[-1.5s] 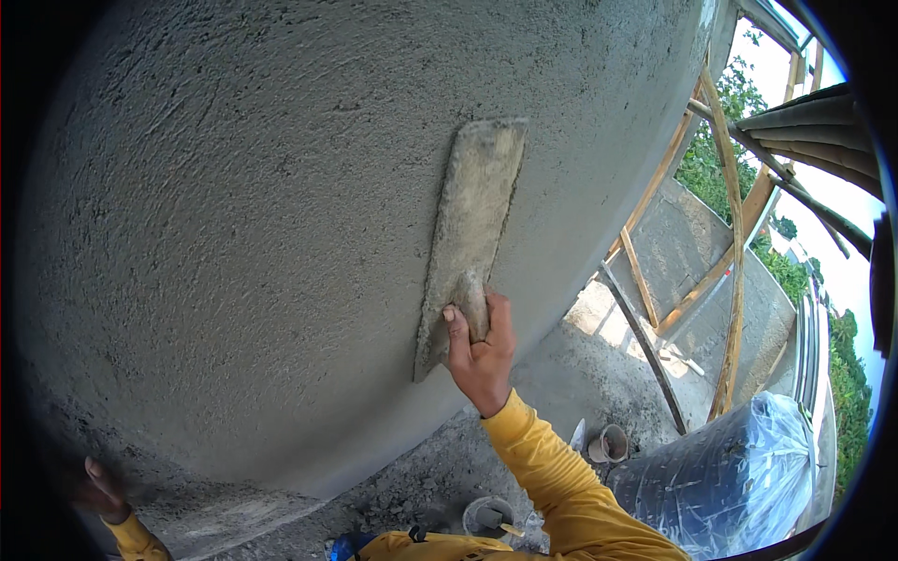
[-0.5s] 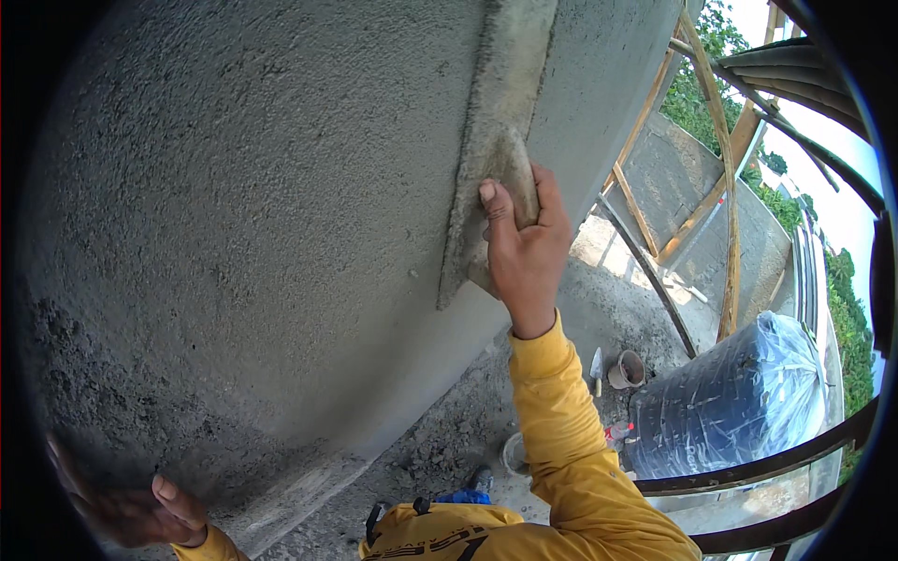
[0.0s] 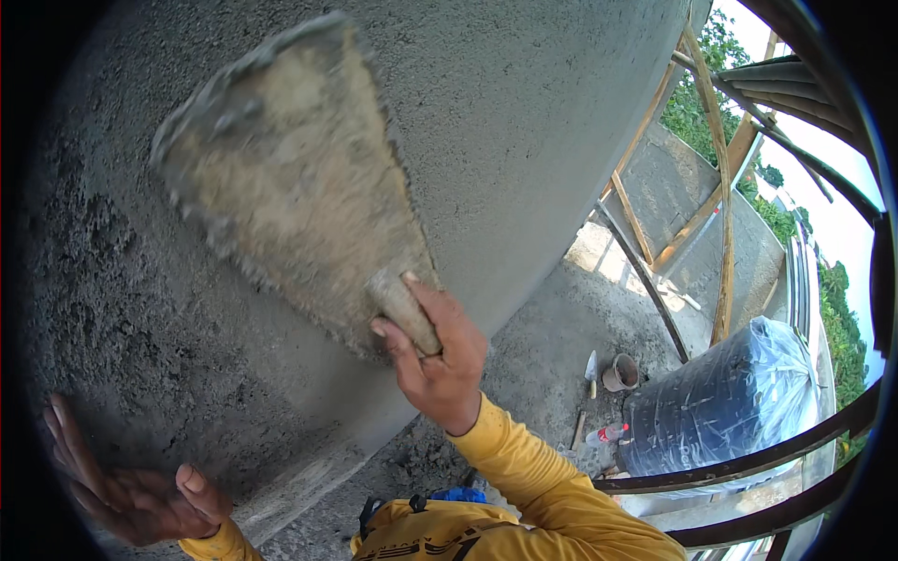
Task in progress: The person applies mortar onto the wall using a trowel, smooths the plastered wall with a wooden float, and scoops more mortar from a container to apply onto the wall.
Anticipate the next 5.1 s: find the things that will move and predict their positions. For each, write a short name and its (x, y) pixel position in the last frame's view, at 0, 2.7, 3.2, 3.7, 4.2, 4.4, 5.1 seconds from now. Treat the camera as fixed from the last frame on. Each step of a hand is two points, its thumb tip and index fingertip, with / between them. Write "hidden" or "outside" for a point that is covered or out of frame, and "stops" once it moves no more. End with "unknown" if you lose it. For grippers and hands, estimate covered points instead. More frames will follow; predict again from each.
wooden plastering float: (320, 217) (478, 433) (488, 471) (453, 447) (432, 440) (439, 436) (430, 434)
right hand: (392, 324)/(414, 284) (465, 443)/(469, 444) (459, 482)/(456, 488) (515, 534)/(524, 525) (534, 524)/(540, 519) (539, 492)/(544, 490) (523, 446)/(520, 457)

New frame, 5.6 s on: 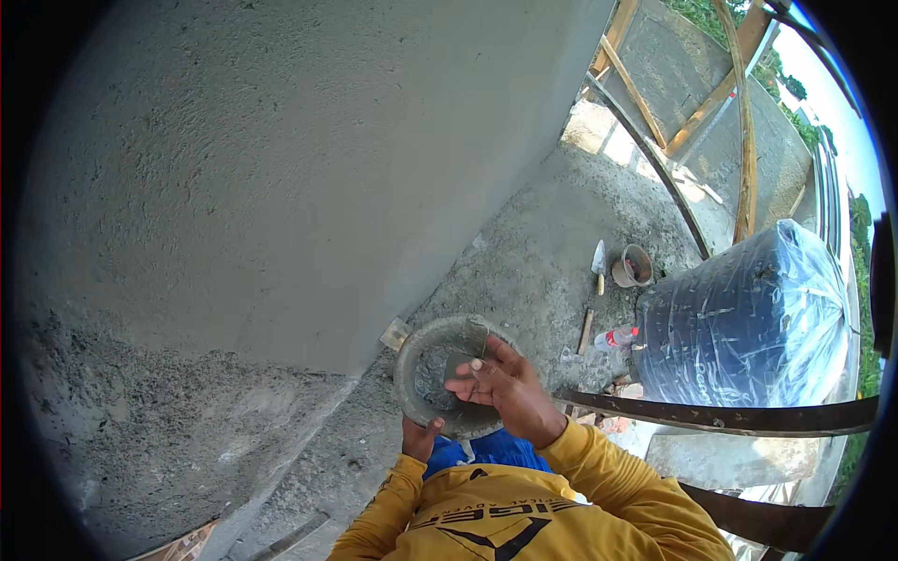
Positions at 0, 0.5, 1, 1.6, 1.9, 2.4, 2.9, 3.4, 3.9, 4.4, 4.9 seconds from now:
mortar-coated white bucket: (456, 376) (408, 380) (442, 320) (487, 268) (492, 274) (455, 287) (449, 290) (406, 291) (355, 368) (392, 353) (434, 330)
square-bladed trowel with wooden handle: (464, 372) (425, 397) (459, 307) (495, 266) (493, 313) (478, 297) (492, 288) (695, 68) hidden (440, 299) (457, 371)
left hand: (444, 419)/(428, 392) (391, 406)/(371, 372) (426, 351)/(396, 317) (481, 296)/(458, 249) (486, 317)/(467, 262) (434, 329)/(407, 282) (414, 315)/(397, 279) (365, 321)/(342, 300) (327, 417)/(317, 412) (365, 390)/(333, 351) (406, 374)/(386, 319)
right hand: (477, 362)/(487, 340) (450, 396)/(449, 374) (502, 328)/(492, 306) (536, 276)/(533, 266) (512, 330)/(526, 335) (507, 330)/(511, 325) (512, 323)/(518, 333) (705, 111)/(681, 88) outside (506, 327)/(496, 309) (473, 392)/(490, 396)

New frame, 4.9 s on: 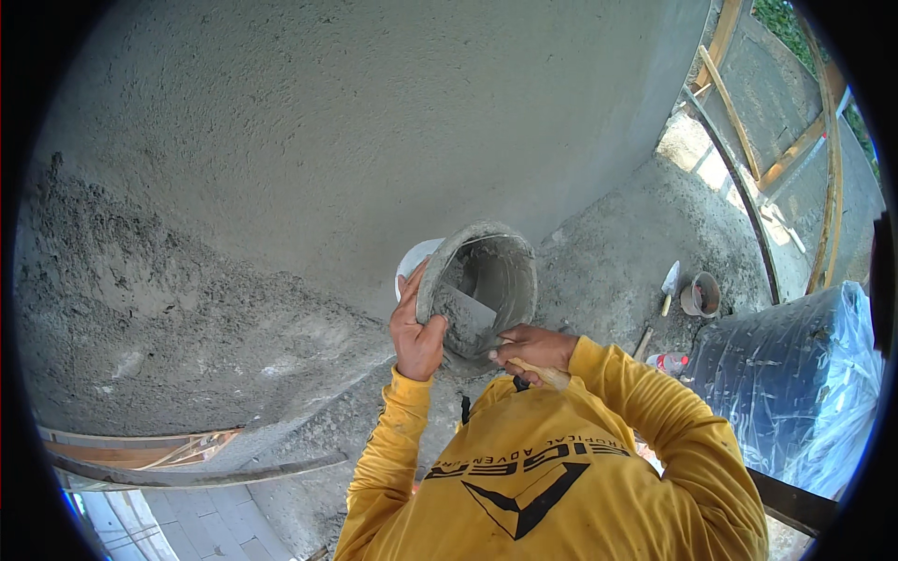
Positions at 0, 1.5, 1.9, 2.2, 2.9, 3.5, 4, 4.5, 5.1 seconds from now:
mortar-coated white bucket: (470, 290) (415, 317) (467, 259) (500, 251) (496, 226) (440, 273) (466, 265) (500, 229) (550, 193)
square-bladed trowel with wooden handle: (485, 335) (509, 65) (502, 228) (516, 287) (600, 171) hidden (525, 223) (527, 228) (553, 231)
left hand: (436, 320)/(430, 271) (378, 353)/(364, 351) (433, 286)/(420, 245) (465, 279)/(465, 224) (446, 241)/(440, 219) (393, 297)/(390, 297) (425, 294)/(417, 264) (466, 261)/(466, 208) (504, 217)/(499, 179)
right hand: (492, 356)/(508, 365) (564, 110)/(566, 91) (544, 271)/(543, 259) (526, 303)/(536, 311) (615, 209)/(597, 207) unknown

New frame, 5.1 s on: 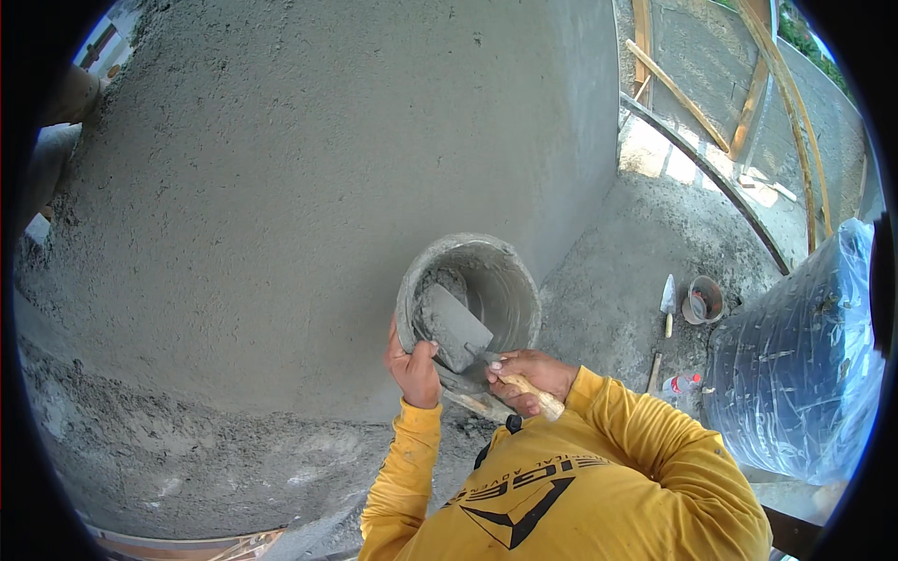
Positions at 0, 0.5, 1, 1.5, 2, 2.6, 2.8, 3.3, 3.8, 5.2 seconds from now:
mortar-coated white bucket: (467, 309) (442, 382) (429, 421) (446, 357) (440, 364) (442, 340) (437, 353) (471, 358) (491, 299) (504, 257)
square-bladed trowel with wooden handle: (474, 348) (696, 141) (441, 330) (451, 367) (492, 370) (500, 313) (610, 164) (548, 26) (500, 309) (491, 334)
left hand: (427, 347)/(416, 311) (403, 409)/(397, 403) (398, 450)/(394, 448) (413, 392)/(396, 359) (419, 394)/(411, 349) (400, 369)/(393, 346) (398, 382)/(390, 366) (442, 386)/(428, 386) (459, 322)/(445, 293) (484, 307)/(482, 251)
right hand: (492, 367)/(496, 382) (663, 149)/(662, 138) (485, 330)/(474, 306) (493, 377)/(485, 359) (482, 382)/(496, 389) (539, 349)/(522, 350) (640, 199)/(623, 182) (598, 60)/(597, 47) (564, 300)/(543, 282) (528, 309)/(525, 339)

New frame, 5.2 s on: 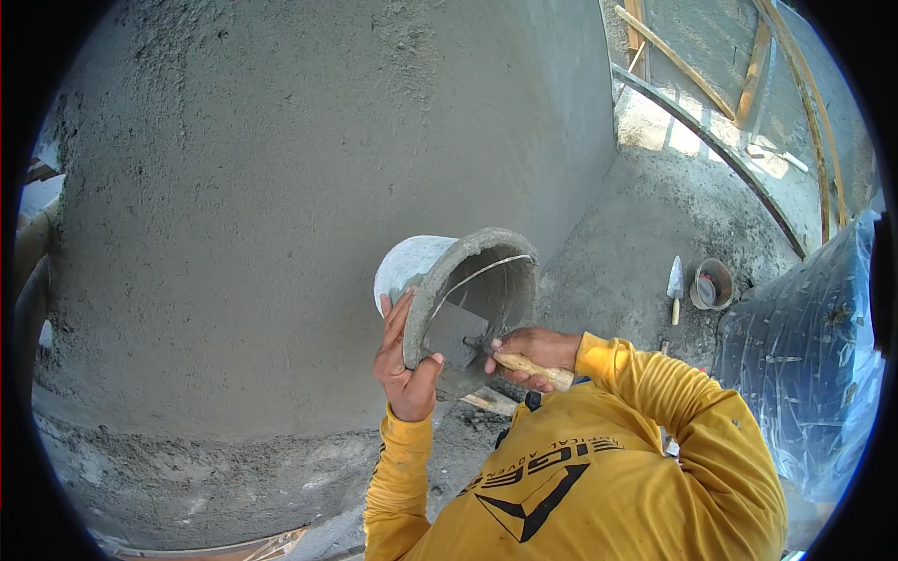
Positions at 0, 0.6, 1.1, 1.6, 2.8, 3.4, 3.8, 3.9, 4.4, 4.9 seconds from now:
wooden plastering float: (490, 403) (490, 403) (490, 403) (490, 403) (483, 398) (488, 387) (482, 336) (508, 286) outside outside
mortar-coated white bucket: (460, 297) (450, 364) (468, 413) (510, 413) (516, 479) (491, 482) hidden hidden hidden hidden
square-bladed trowel with wooden handle: (477, 346) (706, 47) (538, 299) (538, 392) (502, 473) (502, 473) hidden hidden hidden hidden
left hand: (435, 360)/(426, 306) (415, 390)/(406, 378) (445, 447)/(445, 449) (502, 451)/(493, 449) (545, 478)/(545, 478) (505, 465)/(509, 472) (424, 468)/(422, 467) (419, 456)/(416, 454) (435, 387)/(430, 387) (458, 325)/(452, 327)
right hand: (494, 344)/(493, 373) (641, 51)/(660, 31) (567, 306)/(558, 291) (542, 391)/(529, 381) (491, 393)/(489, 396) (495, 366)/(488, 361) (517, 350)/(519, 330) (540, 316)/(548, 296) outside unknown

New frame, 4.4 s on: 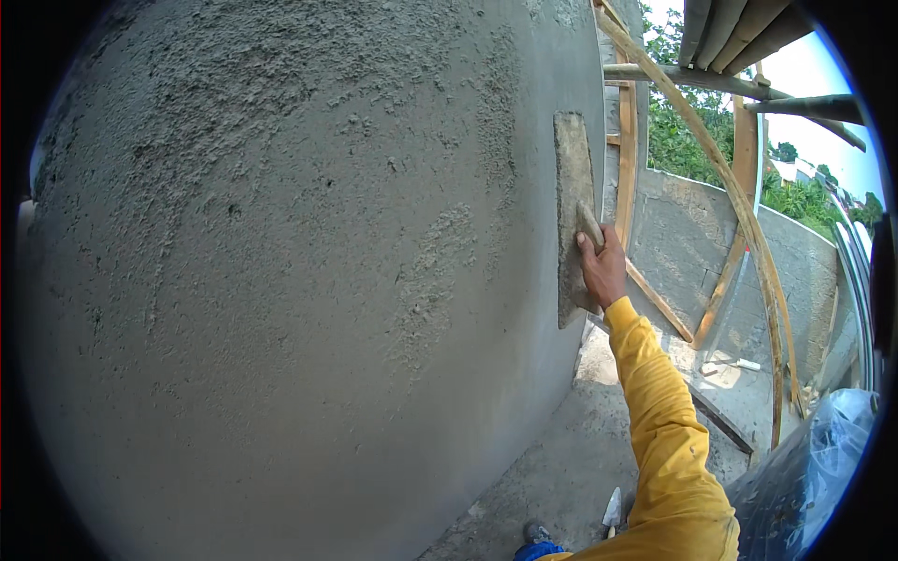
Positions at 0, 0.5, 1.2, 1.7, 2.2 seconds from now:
wooden plastering float: (577, 222) (538, 69) (525, 96) (530, 80) (528, 102)
left hand: outside (387, 537)/(379, 535) (408, 527)/(403, 524) (419, 527)/(417, 524) (424, 542)/(423, 539)
right hand: (583, 235)/(593, 230) (536, 53)/(546, 52) (526, 92)/(538, 94) (528, 60)/(542, 63) (533, 90)/(545, 92)

